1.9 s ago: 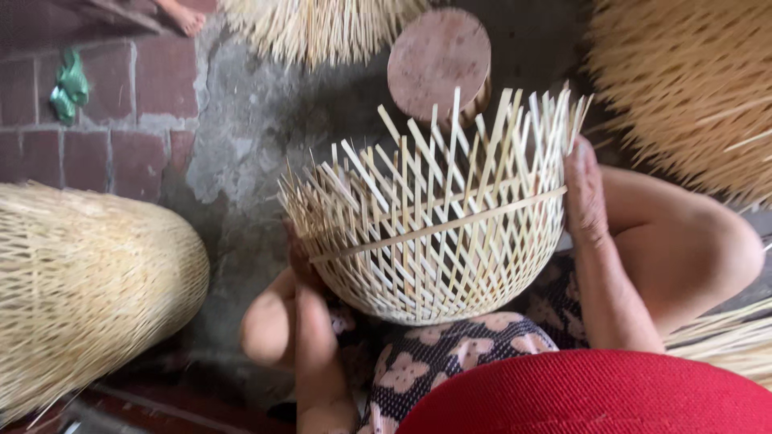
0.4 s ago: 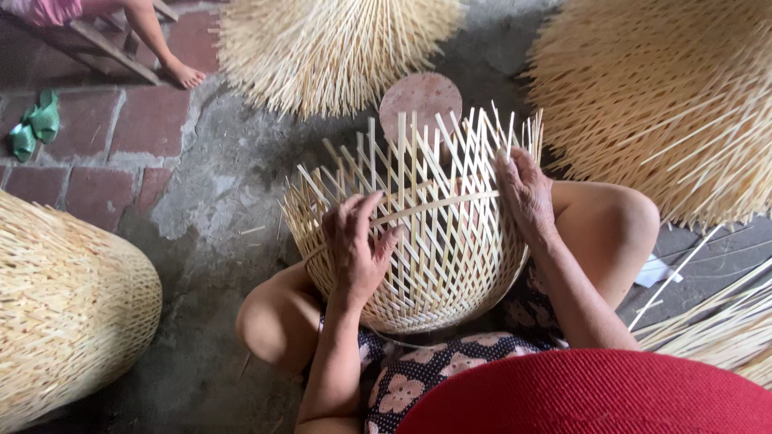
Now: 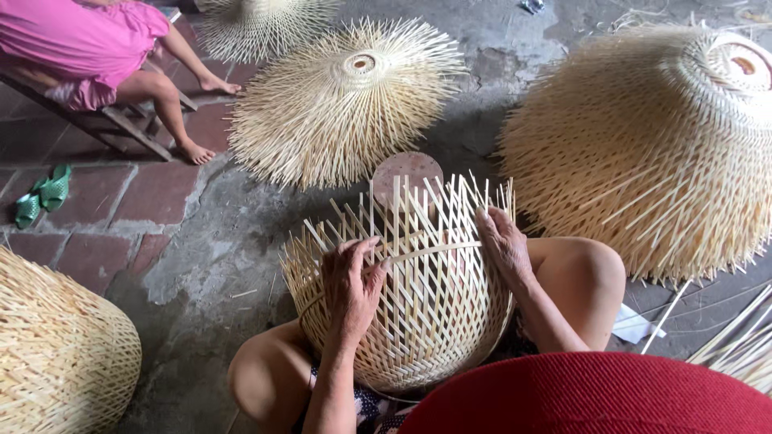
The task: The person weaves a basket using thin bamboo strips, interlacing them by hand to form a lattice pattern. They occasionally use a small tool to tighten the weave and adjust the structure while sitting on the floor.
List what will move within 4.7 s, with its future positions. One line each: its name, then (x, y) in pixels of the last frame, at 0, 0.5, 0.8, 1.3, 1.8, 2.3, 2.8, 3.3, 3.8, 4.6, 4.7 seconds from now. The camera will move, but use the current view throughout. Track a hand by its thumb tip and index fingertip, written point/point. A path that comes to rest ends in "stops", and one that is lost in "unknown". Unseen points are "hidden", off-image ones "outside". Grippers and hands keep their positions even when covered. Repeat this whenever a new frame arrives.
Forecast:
woven bamboo basket: (408, 292) (403, 290) (398, 289) (404, 287) (403, 274) (402, 275) (401, 271) (405, 268) (397, 275) (401, 276) (415, 276)
left hand: (390, 262)/(374, 239) (389, 260)/(372, 238) (390, 259)/(372, 235) (392, 259)/(375, 237) (373, 259)/(358, 238) (371, 266)/(356, 243) (369, 264)/(354, 241) (377, 259)/(362, 237) (374, 264)/(356, 243) (376, 263)/(361, 240) (384, 261)/(374, 237)
right hand: (482, 215)/(487, 211) (565, 63)/(609, 21) (505, 153)/(505, 127) (469, 231)/(478, 210) (452, 222)/(454, 204) (559, 212)/(566, 201) (673, 332)/(692, 347) (670, 370)/(686, 382) (665, 399)/(684, 404) (654, 300)/(658, 298) (667, 296)/(658, 283)

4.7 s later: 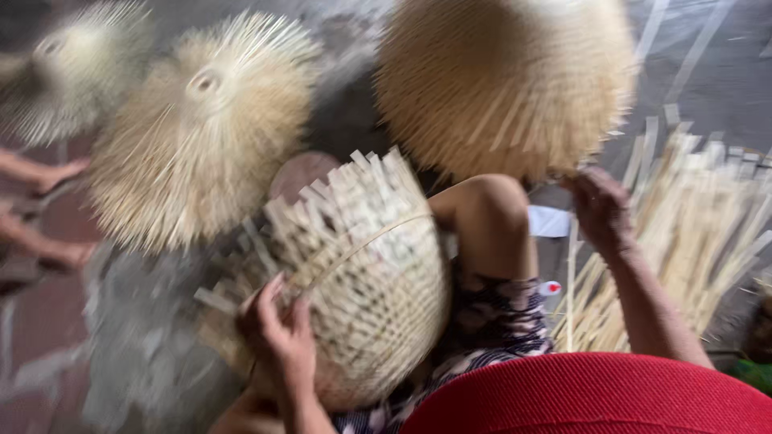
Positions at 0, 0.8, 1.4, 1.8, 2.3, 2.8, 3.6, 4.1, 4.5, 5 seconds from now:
woven bamboo basket: (340, 289) (340, 304) (333, 305) (331, 305) (331, 305) (329, 308) (326, 311) (327, 313) (325, 312) (331, 307)
long thin bamboo strip: (547, 163) (423, 204) (391, 197) (408, 191) (410, 191) (407, 200) (396, 209) (380, 215) (381, 215) (389, 207)
left hand: (302, 292)/(279, 276) (335, 298)/(325, 299) (332, 300)/(303, 284) (330, 299)/(297, 282) (332, 300)/(293, 283) (336, 303)/(295, 285) (333, 306)/(289, 288) (336, 304)/(275, 286) (336, 305)/(278, 285) (335, 304)/(286, 282)
right hand: (572, 182)/(560, 175) (400, 244)/(397, 238) (324, 279)/(310, 250) (338, 235)/(336, 231) (360, 229)/(359, 226) (353, 239)/(355, 236) (338, 246)/(341, 244) (329, 254)/(330, 252) (340, 258)/(337, 255) (332, 261)/(330, 255)

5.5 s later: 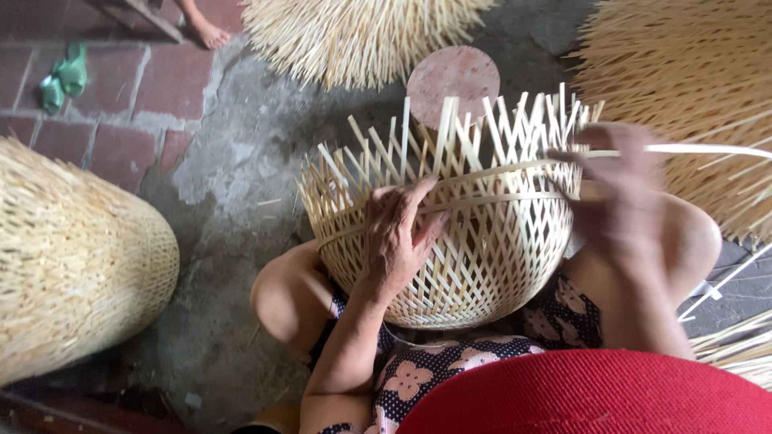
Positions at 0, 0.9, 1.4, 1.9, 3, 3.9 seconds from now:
woven bamboo basket: (446, 227) (502, 205) (470, 210) (427, 235) (424, 237) (420, 240)
long thin bamboo strip: (597, 154) (586, 144) (634, 157) (566, 177) (602, 175) (601, 176)
small glue bottle with red nozzle: hidden (621, 321) (632, 339) hidden (506, 191) (483, 192)
left hand: (448, 215)/(430, 180) (447, 204)/(426, 174) (440, 215)/(425, 180) (434, 228)/(418, 197) (435, 235)/(422, 202) (434, 238)/(419, 202)
right hand: (569, 174)/(578, 162) (651, 351)/(675, 332) (619, 322)/(635, 312) (669, 252)/(715, 231) (500, 212)/(495, 180) (493, 202)/(467, 182)

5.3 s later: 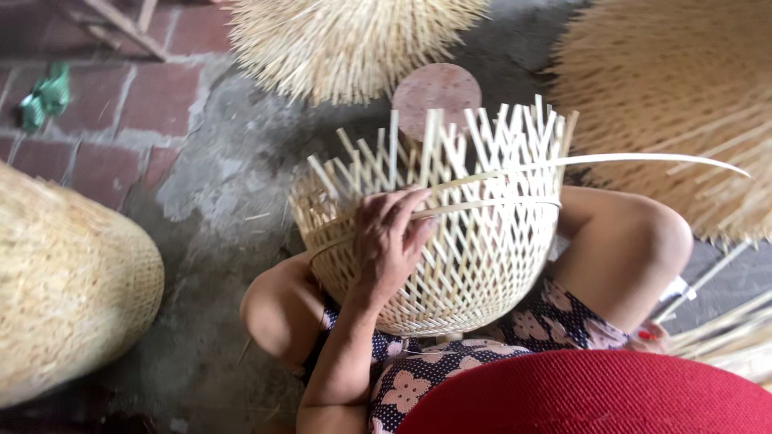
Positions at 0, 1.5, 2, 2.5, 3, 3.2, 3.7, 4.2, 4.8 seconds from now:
woven bamboo basket: (432, 231) (443, 234) (445, 233) (448, 231) (448, 229) (445, 232) (446, 231) (445, 233) (442, 237)
long thin bamboo strip: (585, 159) (568, 165) (553, 189) (559, 186) (553, 190) (558, 218) (559, 229) (560, 239) (564, 261)
left hand: (438, 219)/(423, 192) (431, 215)/(432, 193) (430, 210)/(428, 198) (434, 210)/(432, 197) (434, 211)/(432, 196) (433, 212)/(432, 198) (436, 209)/(427, 184) (451, 213)/(436, 190) (457, 226)/(440, 195)
right hand: (634, 300)/(677, 300) (463, 185)/(460, 167) (446, 204)/(444, 167) (451, 186)/(464, 181) (468, 182)/(463, 168) (454, 205)/(451, 192) (468, 175)/(466, 166) (469, 181)/(464, 174) (455, 186)/(455, 178)

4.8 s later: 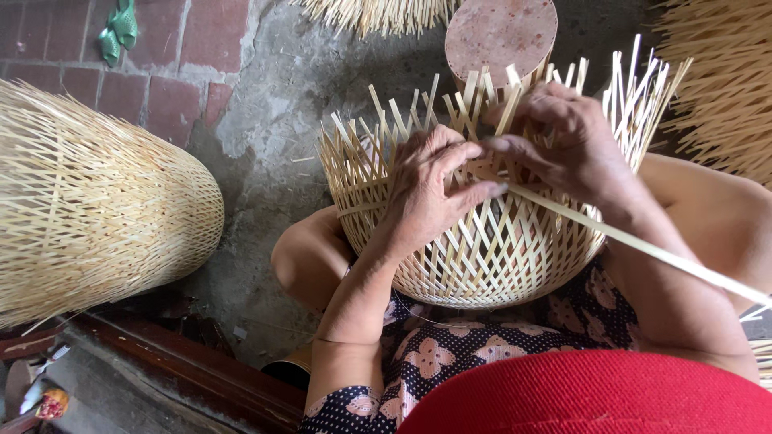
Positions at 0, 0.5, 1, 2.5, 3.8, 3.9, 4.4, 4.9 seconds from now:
long thin bamboo strip: (633, 244) (654, 207) (677, 230) (651, 133) (648, 135) (653, 137) (651, 133) (656, 109)
left hand: (500, 190)/(483, 152) (499, 181)/(477, 152) (497, 166)/(475, 155) (475, 181)/(480, 147) (475, 180)/(476, 146) (478, 177)/(479, 140) (476, 171)/(487, 138) (490, 164)/(503, 123)
right hand: (501, 143)/(504, 131) (503, 117)/(503, 123) (508, 116)/(507, 122) (541, 155)/(546, 146) (528, 165)/(532, 156) (534, 166)/(540, 156) (626, 158)/(641, 128) (544, 163)/(540, 140)

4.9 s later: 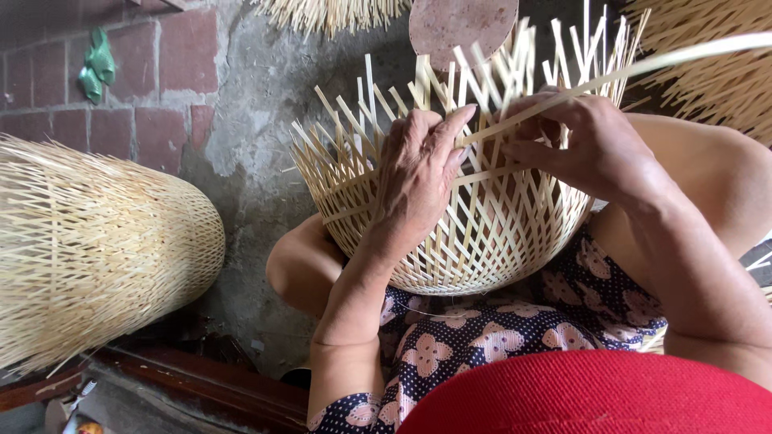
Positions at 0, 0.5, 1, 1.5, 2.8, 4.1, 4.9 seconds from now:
woven bamboo basket: (452, 187) (445, 192) (454, 187) (451, 183) (448, 195) (444, 193) (427, 192)
long thin bamboo strip: (615, 76) (637, 88) (629, 102) (625, 112) (604, 106) hidden hidden
left hand: (461, 153)/(465, 110) (470, 160)/(458, 130) (477, 159)/(471, 137) (478, 156)/(478, 137) (480, 166)/(471, 141) (474, 161)/(463, 127) (454, 167)/(458, 150)
right hand: (513, 145)/(505, 122) (497, 149)/(492, 146) (493, 155)/(496, 149) (504, 135)/(496, 133) (535, 160)/(535, 148) (490, 111)/(495, 105) (473, 119)/(474, 109)

